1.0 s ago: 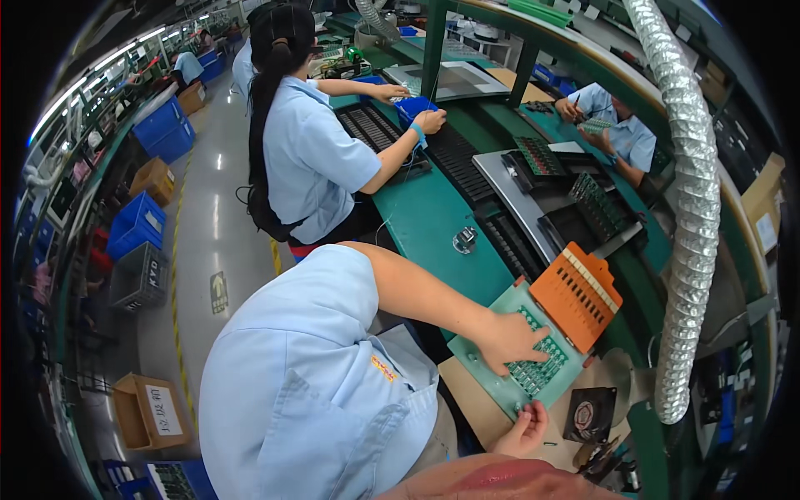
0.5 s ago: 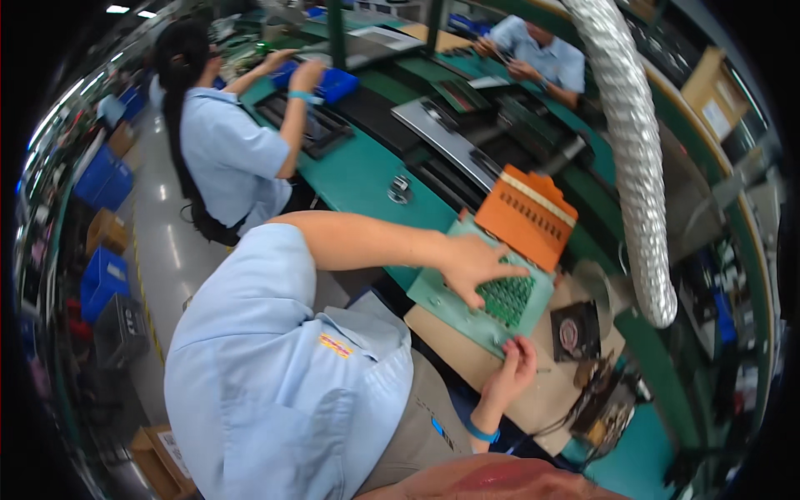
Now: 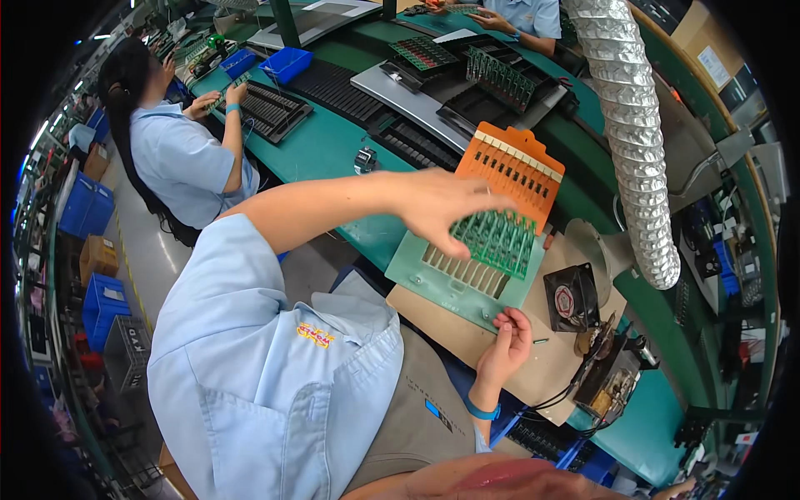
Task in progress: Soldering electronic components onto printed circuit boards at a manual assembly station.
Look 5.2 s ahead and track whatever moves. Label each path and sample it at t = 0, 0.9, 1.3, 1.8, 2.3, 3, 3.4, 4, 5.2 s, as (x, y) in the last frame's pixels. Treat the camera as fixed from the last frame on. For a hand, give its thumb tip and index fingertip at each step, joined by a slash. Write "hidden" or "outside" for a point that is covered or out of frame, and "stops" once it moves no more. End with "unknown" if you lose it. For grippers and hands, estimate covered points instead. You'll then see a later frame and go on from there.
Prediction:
green circuit board panel: (495, 239) (416, 28) (441, 47) (441, 49) (430, 50) (408, 53) (408, 53) (408, 53) hidden
green circuit board panel: (500, 79) (500, 79) (500, 79) (500, 79) (500, 79) (500, 58) (450, 33) (469, 280) (481, 284)
thin piece of solder wire: hidden hidden hidden hidden hidden hidden hidden (331, 225) (402, 283)
left hand: (454, 244)/(511, 200) (422, 43)/(401, 24) (442, 64)/(424, 41) (441, 64)/(423, 45) (470, 50)/(480, 44) (468, 29)/(472, 28) (409, 15)/(418, 12) (389, 234)/(399, 238) (424, 282)/(437, 284)
right hand: (505, 324)/(510, 311) (503, 330)/(505, 319) (500, 331)/(501, 321) (498, 330)/(499, 321) (496, 330)/(496, 320) (500, 327)/(497, 318) (501, 325)/(500, 315) (515, 351)/(511, 338) (525, 307)/(523, 298)

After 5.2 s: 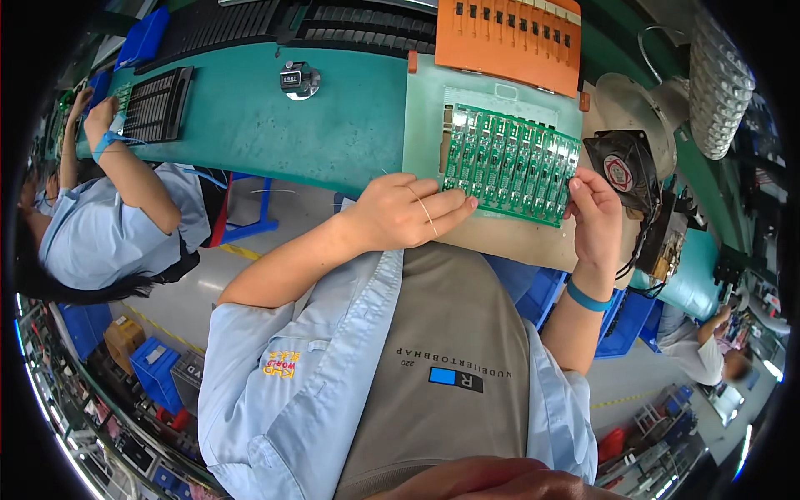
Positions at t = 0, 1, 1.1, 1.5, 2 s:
green circuit board panel: (511, 165) (523, 149) (521, 150) (514, 146) (509, 141)
thin piece of solder wire: (426, 214) (281, 91) (268, 85) (328, 133) (411, 151)
left hand: (451, 199)/(471, 199) (299, 100)/(292, 60) (298, 100)/(290, 60) (370, 137)/(374, 100) (426, 166)/(441, 139)
right hand: (574, 184)/(566, 172) (579, 162)/(570, 151) (578, 162)/(570, 152) (572, 158)/(562, 148) (568, 154)/(561, 144)

